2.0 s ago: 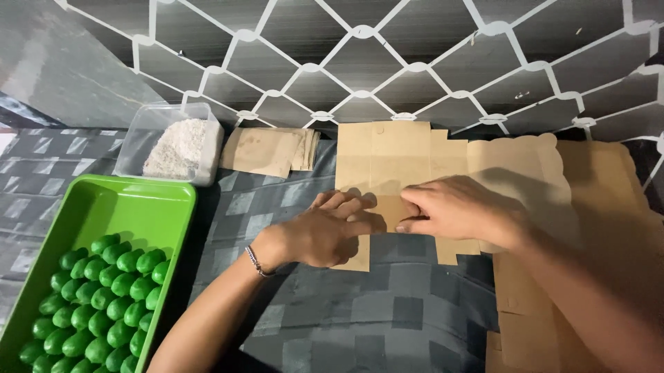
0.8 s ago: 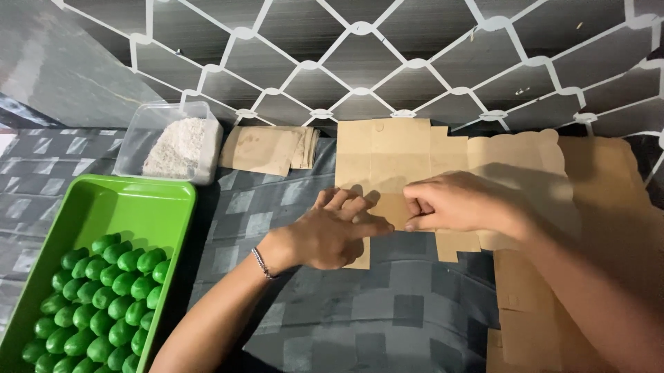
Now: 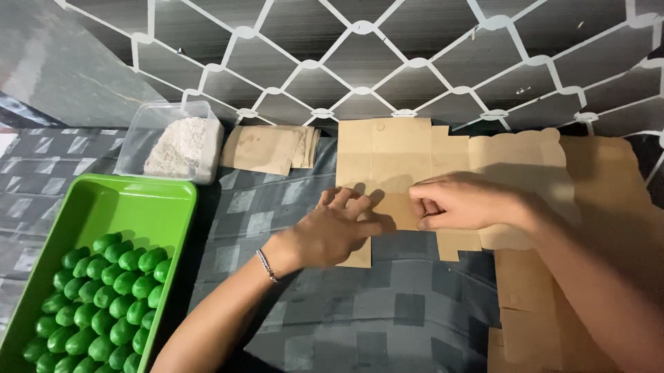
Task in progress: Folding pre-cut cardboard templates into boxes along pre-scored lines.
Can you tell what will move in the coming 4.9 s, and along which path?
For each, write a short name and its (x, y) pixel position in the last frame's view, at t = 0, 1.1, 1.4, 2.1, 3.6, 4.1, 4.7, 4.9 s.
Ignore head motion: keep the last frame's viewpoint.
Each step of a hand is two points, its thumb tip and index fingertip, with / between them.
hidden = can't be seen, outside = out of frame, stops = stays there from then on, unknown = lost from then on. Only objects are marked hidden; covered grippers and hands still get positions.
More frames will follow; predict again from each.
left hand: (360, 237)/(383, 229) (356, 240)/(388, 225) (361, 231)/(399, 221) (352, 241)/(375, 231) (349, 241)/(385, 226) (353, 242)/(384, 230) (348, 243)/(373, 236) (348, 243)/(366, 237)
right hand: (420, 225)/(432, 217) (422, 225)/(431, 211) (420, 230)/(428, 212) (428, 229)/(430, 212) (418, 228)/(426, 214) (427, 227)/(430, 214) (439, 229)/(430, 215) (441, 225)/(428, 210)

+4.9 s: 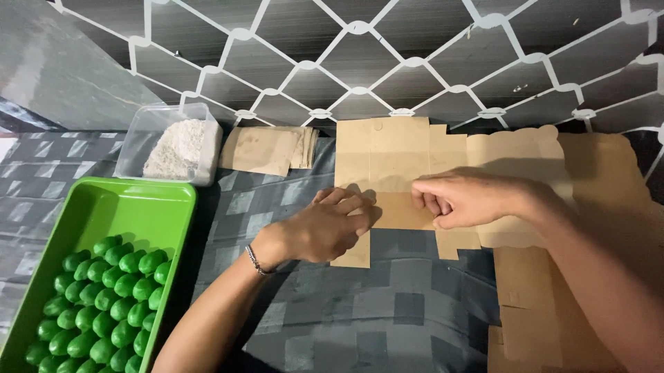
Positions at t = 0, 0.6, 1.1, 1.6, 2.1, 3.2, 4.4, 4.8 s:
light brown scalloped cardboard box template: (440, 188) (440, 188) (416, 194) (412, 199) stops
left hand: (347, 242)/(365, 235) (368, 219)/(369, 206) (369, 261)/(376, 214) (347, 259)/(380, 227) (353, 257)/(383, 233) (375, 258)/(412, 240) (375, 260)/(403, 244) (377, 260)/(404, 243)
right hand: (440, 223)/(427, 208) (424, 254)/(422, 251) (442, 272)/(423, 221) (433, 262)/(415, 228) (422, 232)/(439, 231) (433, 244)/(438, 223) (438, 246)/(436, 223) (432, 243)/(438, 225)

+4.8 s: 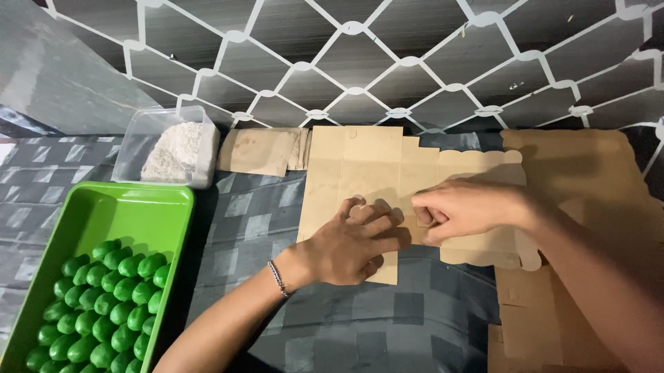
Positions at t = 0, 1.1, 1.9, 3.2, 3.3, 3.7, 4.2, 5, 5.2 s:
left hand: (376, 260)/(403, 243) (375, 262)/(400, 246) (373, 262)/(412, 237) (373, 254)/(413, 209) (385, 246)/(412, 221) (405, 278)/(425, 253) (403, 272)/(416, 251) (421, 264)/(463, 237) (426, 264)/(450, 242)
right hand: (431, 243)/(436, 225) (434, 245)/(434, 224) (436, 246)/(435, 227) (447, 244)/(441, 253) (445, 255)/(442, 266) (449, 282)/(434, 249) (464, 253)/(450, 224) (490, 234)/(487, 216) (490, 235)/(487, 214)

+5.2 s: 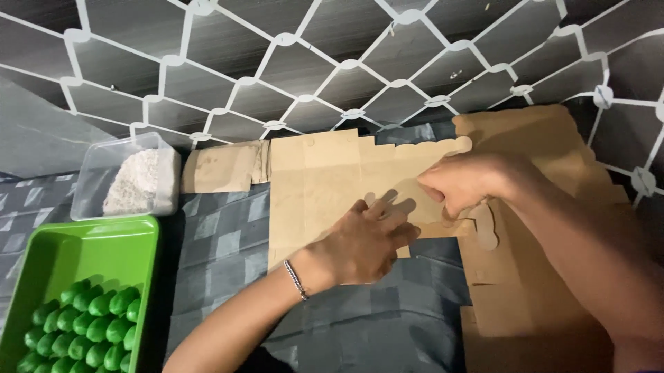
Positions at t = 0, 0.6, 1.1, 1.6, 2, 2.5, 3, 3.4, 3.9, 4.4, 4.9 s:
left hand: (392, 258)/(414, 233) (400, 251)/(426, 239) (403, 250)/(420, 243) (402, 247)/(413, 243) (399, 250)/(411, 246) (399, 247)/(416, 240) (398, 247)/(420, 240) (399, 249)/(420, 240) (399, 247)/(427, 235) (396, 246)/(414, 244) (401, 249)/(419, 245)
right hand: (451, 221)/(447, 202) (449, 233)/(439, 202) (453, 239)/(437, 204) (458, 235)/(440, 205) (453, 235)/(443, 205) (438, 239)/(440, 205) (435, 240)/(440, 204) (440, 242)/(441, 203) (449, 236)/(442, 207) (442, 241)/(440, 203) (452, 242)/(443, 208)

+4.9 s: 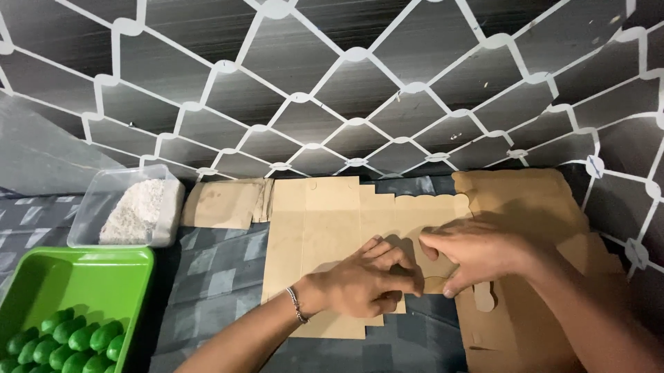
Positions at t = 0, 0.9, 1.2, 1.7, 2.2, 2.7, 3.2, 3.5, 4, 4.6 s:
left hand: (397, 303)/(416, 300) (395, 299)/(415, 299) (394, 301)/(416, 300) (396, 297)/(426, 293) (398, 302)/(418, 301) (397, 297)/(429, 290) (395, 304)/(413, 296) (398, 301)/(407, 298) (397, 300)/(423, 294) (398, 301)/(421, 297)

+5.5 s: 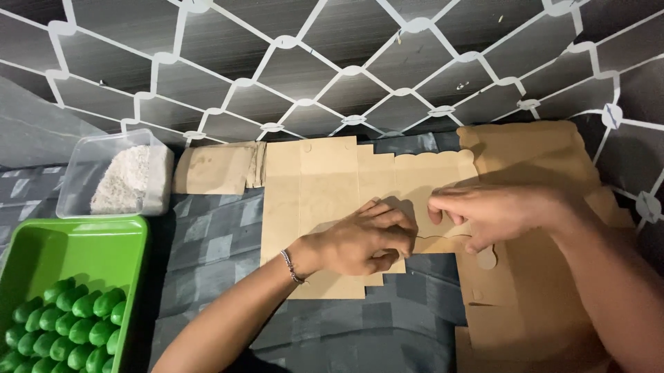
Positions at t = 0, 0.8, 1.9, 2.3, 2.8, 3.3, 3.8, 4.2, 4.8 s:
left hand: (395, 260)/(403, 260) (400, 265)/(434, 250) (399, 266)/(433, 257) (398, 265)/(437, 224) (397, 271)/(427, 266) (414, 281)/(422, 263) (420, 259)/(422, 252) (409, 251)/(413, 245) (412, 283)/(426, 268)
right hand: (476, 245)/(445, 227) (447, 256)/(444, 221) (453, 259)/(450, 225) (470, 242)/(478, 244) (482, 274)/(474, 236) (486, 273)/(475, 248) (499, 266)/(478, 250) (499, 260)/(485, 246) (493, 241)/(495, 241)

